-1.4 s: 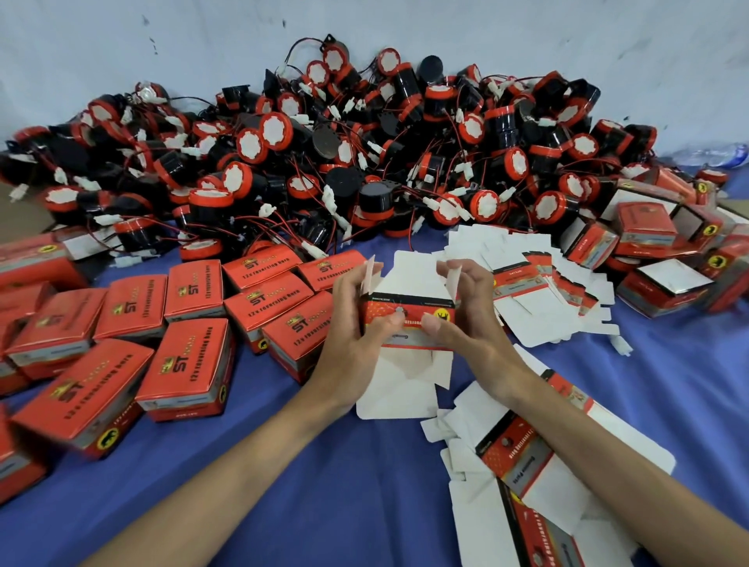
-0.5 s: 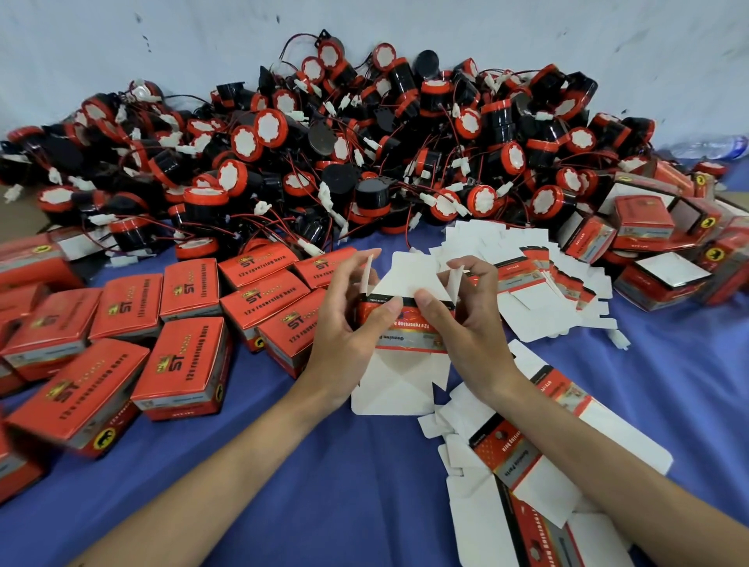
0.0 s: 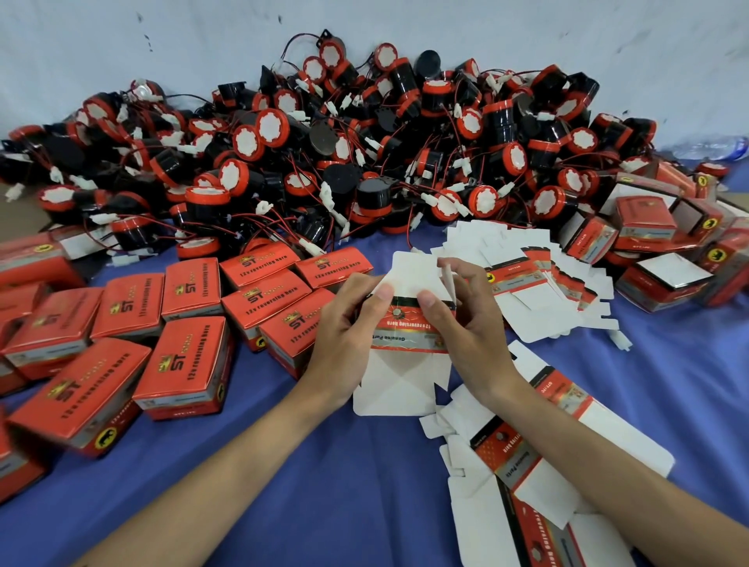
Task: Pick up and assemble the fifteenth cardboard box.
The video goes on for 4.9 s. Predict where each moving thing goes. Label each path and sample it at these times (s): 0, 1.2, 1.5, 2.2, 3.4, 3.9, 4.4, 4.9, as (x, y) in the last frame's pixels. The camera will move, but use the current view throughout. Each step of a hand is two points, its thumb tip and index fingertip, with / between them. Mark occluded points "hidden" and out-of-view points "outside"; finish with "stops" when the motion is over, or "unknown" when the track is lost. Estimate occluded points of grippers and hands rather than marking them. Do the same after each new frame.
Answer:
red and white cardboard box: (406, 323) (405, 320) (408, 307) (401, 327) (403, 332) (422, 334) (400, 283) (412, 296)
left hand: (391, 287)/(412, 292) (384, 288)/(374, 312) (397, 289)/(394, 289) (387, 316)/(380, 295) (396, 332)/(391, 289) (444, 353)/(415, 281) (409, 310)/(359, 248) (418, 331)/(383, 270)
right hand: (419, 289)/(431, 260) (416, 292)/(399, 292) (433, 287)/(415, 284) (410, 309)/(400, 265) (407, 332)/(406, 279) (442, 309)/(426, 280) (401, 328)/(401, 310) (391, 343)/(388, 312)

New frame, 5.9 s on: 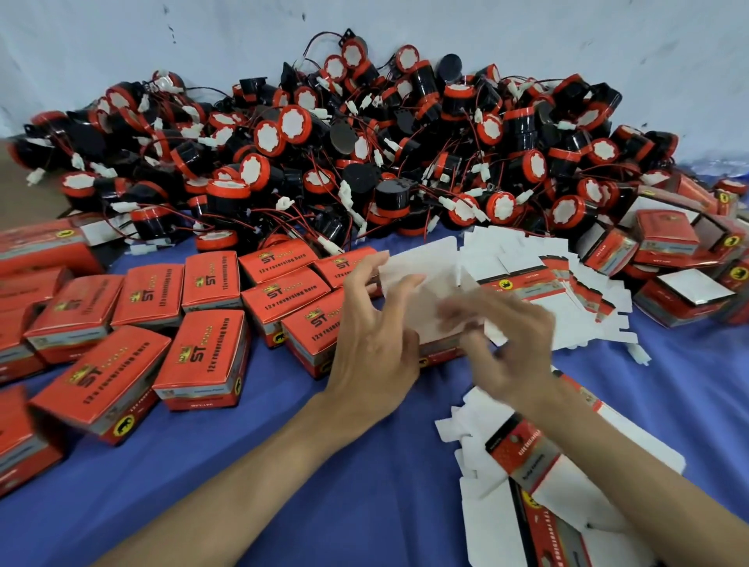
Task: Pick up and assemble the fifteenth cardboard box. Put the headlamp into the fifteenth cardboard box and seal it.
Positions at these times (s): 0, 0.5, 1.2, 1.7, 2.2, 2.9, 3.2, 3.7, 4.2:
red and white cardboard box: (427, 310) (420, 292) (416, 291) (421, 295) (426, 288) stops
red and black wired headlamp: hidden hidden (343, 173) (482, 355) (444, 354) (379, 298) (378, 300) (407, 315) (407, 311)
left hand: (392, 323)/(411, 273) (452, 367)/(467, 339) (430, 353)/(435, 309) (421, 359)/(433, 306) (483, 369)/(447, 304) (358, 280)/(371, 264) (375, 284)/(375, 264) (449, 328)/(412, 265) (443, 317)/(404, 264)
right hand: (472, 320)/(438, 308) (334, 240)/(336, 235) (427, 94)/(404, 120) (565, 196)/(562, 213) (522, 230)/(502, 240) (392, 352)/(399, 365) (421, 331)/(416, 348) (418, 371)/(407, 368) (431, 328)/(398, 271)

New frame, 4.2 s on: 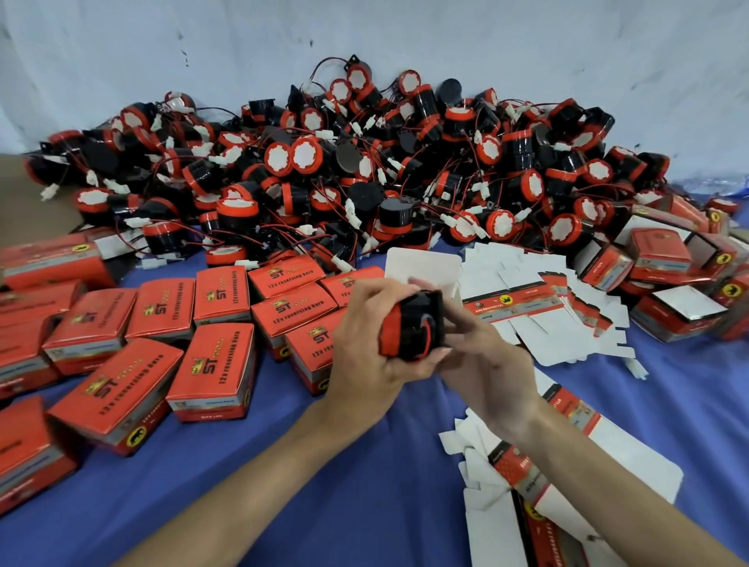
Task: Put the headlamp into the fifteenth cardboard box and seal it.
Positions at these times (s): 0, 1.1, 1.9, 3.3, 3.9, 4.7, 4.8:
red and white cardboard box: (425, 286) (428, 335) (417, 322) (421, 317) stops
red and black wired headlamp: (412, 325) (427, 283) (414, 308) (415, 311) (415, 313) hidden hidden
left hand: (446, 332)/(409, 280) (436, 320)/(405, 228) (403, 339)/(394, 270) (411, 319)/(401, 322) (413, 323)/(392, 329) (423, 317)/(412, 277) (418, 306)/(413, 303)
right hand: (435, 341)/(402, 287) (404, 320)/(399, 266) (394, 345)/(386, 288) (435, 325)/(434, 321) (442, 332)/(438, 324) (450, 324)/(434, 291) (447, 317)/(443, 277)

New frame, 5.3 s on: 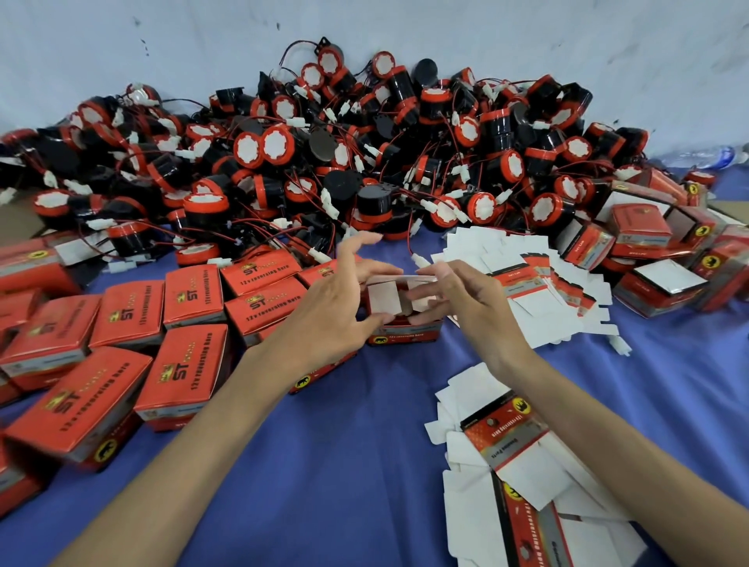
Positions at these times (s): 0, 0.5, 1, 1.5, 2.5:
red and white cardboard box: (403, 310) (403, 326) (405, 327) (404, 329) (415, 327)
left hand: (393, 317)/(385, 250) (399, 310)/(407, 282) (392, 316)/(405, 281) (390, 333)/(410, 295) (393, 340)/(407, 312)
right hand: (435, 263)/(415, 275) (415, 302)/(405, 285) (418, 314)/(418, 292) (426, 327)/(416, 307) (425, 326)/(421, 284)

